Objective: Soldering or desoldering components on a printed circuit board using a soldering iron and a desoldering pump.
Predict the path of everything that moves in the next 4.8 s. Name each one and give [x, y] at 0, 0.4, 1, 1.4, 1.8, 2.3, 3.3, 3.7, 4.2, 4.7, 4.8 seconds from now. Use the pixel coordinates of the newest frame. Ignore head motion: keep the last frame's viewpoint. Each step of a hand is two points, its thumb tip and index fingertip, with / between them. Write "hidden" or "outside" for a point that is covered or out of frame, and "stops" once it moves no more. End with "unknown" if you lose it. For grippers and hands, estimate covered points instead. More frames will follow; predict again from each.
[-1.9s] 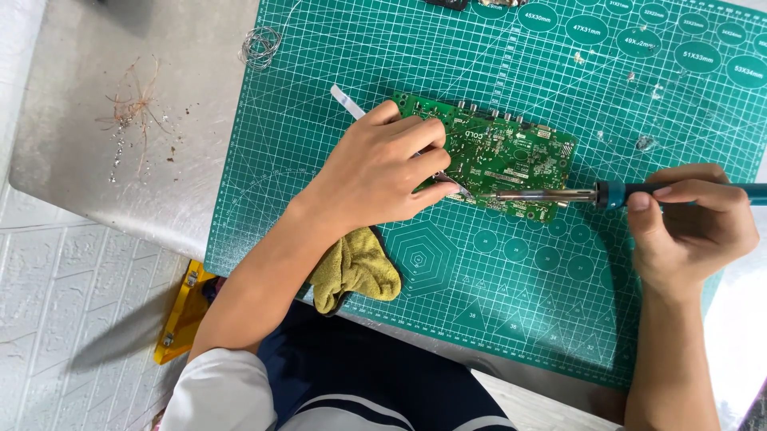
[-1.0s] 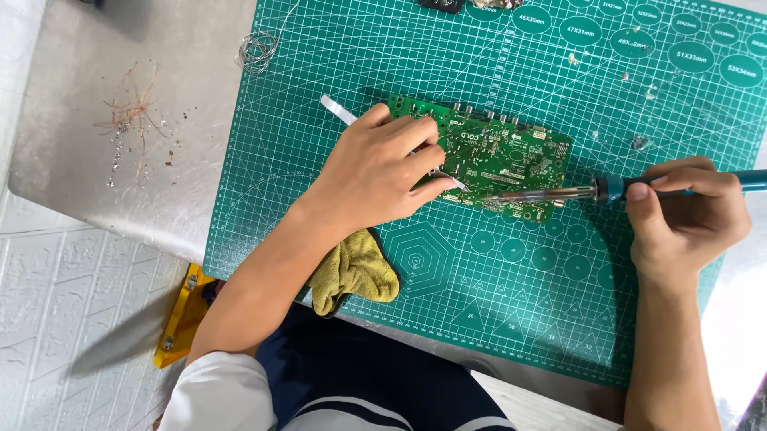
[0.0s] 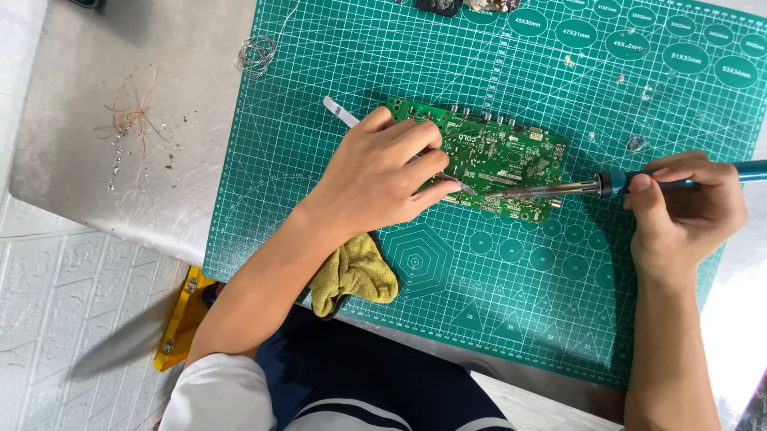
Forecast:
left hand: [462, 184]/[437, 163] [463, 188]/[438, 169] [467, 186]/[443, 167] [468, 184]/[441, 168] [468, 184]/[440, 168] [467, 183]/[440, 167] [474, 179]/[445, 170] [474, 181]/[445, 175] stops
right hand: [641, 172]/[666, 179] [640, 170]/[665, 178] [638, 158]/[658, 167] [635, 151]/[651, 161] [639, 159]/[657, 166] [645, 161]/[668, 170] [647, 169]/[671, 180] stops

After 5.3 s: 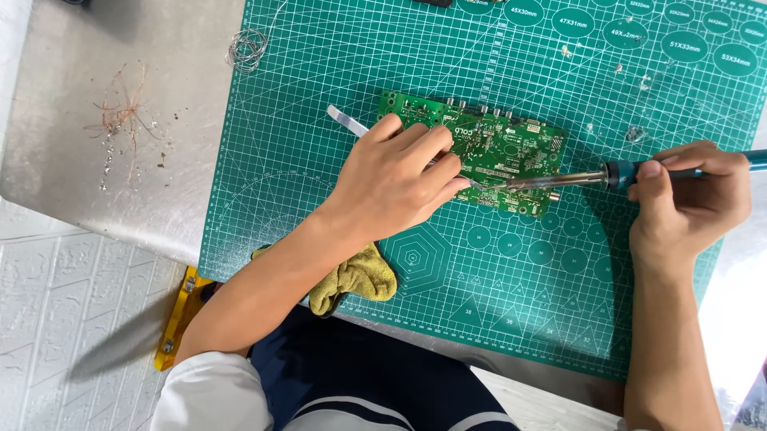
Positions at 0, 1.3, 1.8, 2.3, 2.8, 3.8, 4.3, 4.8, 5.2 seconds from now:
left hand: [469, 178]/[440, 170] [469, 173]/[440, 168] [469, 174]/[438, 171] [473, 179]/[444, 169] [468, 177]/[441, 168] [469, 177]/[438, 169] [468, 172]/[440, 165] [465, 163]/[435, 172] [468, 162]/[440, 172]
right hand: [653, 154]/[677, 169] [638, 141]/[653, 152] [638, 140]/[651, 150] [644, 140]/[660, 152] [640, 142]/[657, 155] stops

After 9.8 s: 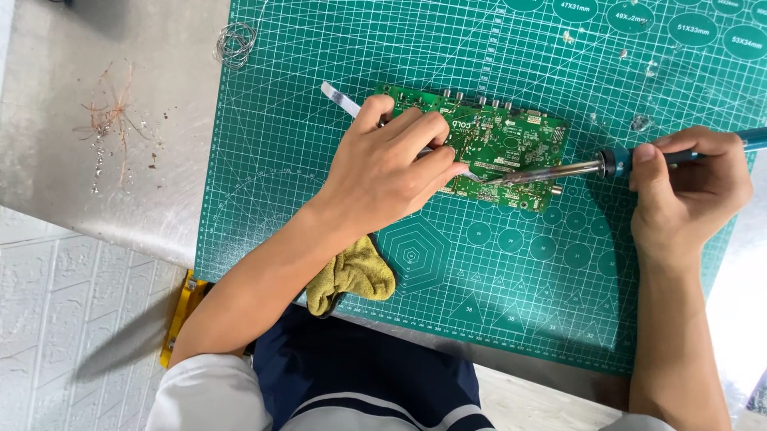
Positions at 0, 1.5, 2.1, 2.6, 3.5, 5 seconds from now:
soldering iron with teal handle: [623, 162] [626, 160] [623, 156] [626, 157] [625, 158] [633, 181]
silver metal tweezers: [400, 134] [405, 132] [406, 133] [405, 132] [405, 133] [397, 155]
left hand: [469, 160]/[436, 163] [469, 158]/[439, 166] [468, 162]/[440, 167] [470, 163]/[437, 167] [470, 160]/[437, 166] [467, 177]/[429, 173]
right hand: [645, 139]/[666, 149] [649, 138]/[671, 149] [642, 132]/[661, 141] [648, 133]/[667, 143] [646, 136]/[666, 144] [645, 179]/[673, 184]

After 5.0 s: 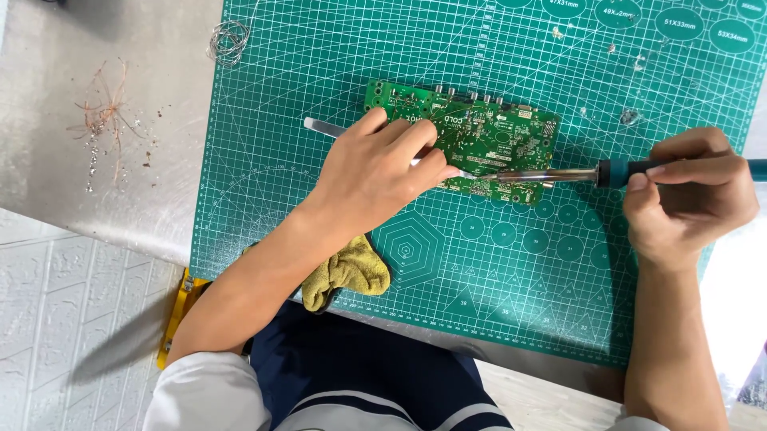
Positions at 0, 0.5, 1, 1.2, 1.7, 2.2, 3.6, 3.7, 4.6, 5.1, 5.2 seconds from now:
soldering iron with teal handle: [622, 174] [615, 204] [618, 192] [622, 184] [620, 172] [619, 168] [613, 151] [613, 152] [620, 153] stops
right hand: [633, 171]/[660, 175] [623, 209]/[648, 220] [627, 195]/[659, 201] [636, 185]/[667, 188] [636, 165]/[659, 169] [635, 160]/[658, 168] [632, 127]/[641, 134] [632, 125]/[642, 134] [640, 125]/[652, 140] stops

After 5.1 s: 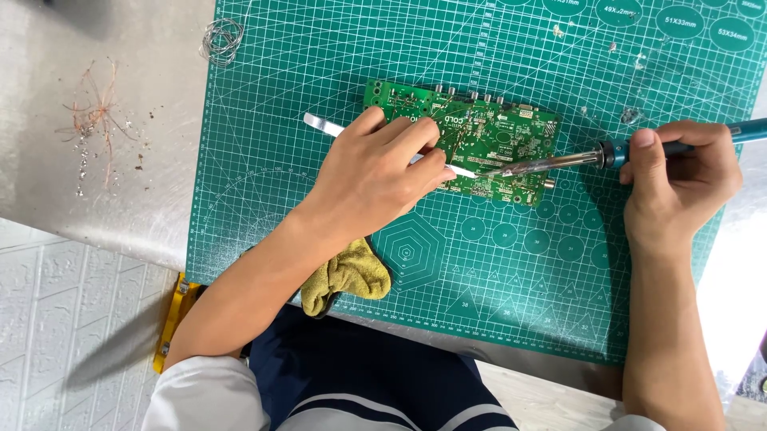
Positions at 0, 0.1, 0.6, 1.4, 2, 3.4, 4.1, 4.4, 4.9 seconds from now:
soldering iron with teal handle: [622, 153] [622, 153] [619, 153] [619, 154] [639, 148] [633, 150] [631, 151] [646, 152] [646, 151]
right hand: [643, 127]/[655, 140] [643, 129]/[655, 141] [643, 127]/[655, 141] [640, 130]/[656, 144] [661, 124]/[674, 141] [655, 125]/[669, 143] [651, 126]/[668, 143] [675, 119]/[684, 143] [672, 119]/[683, 142]

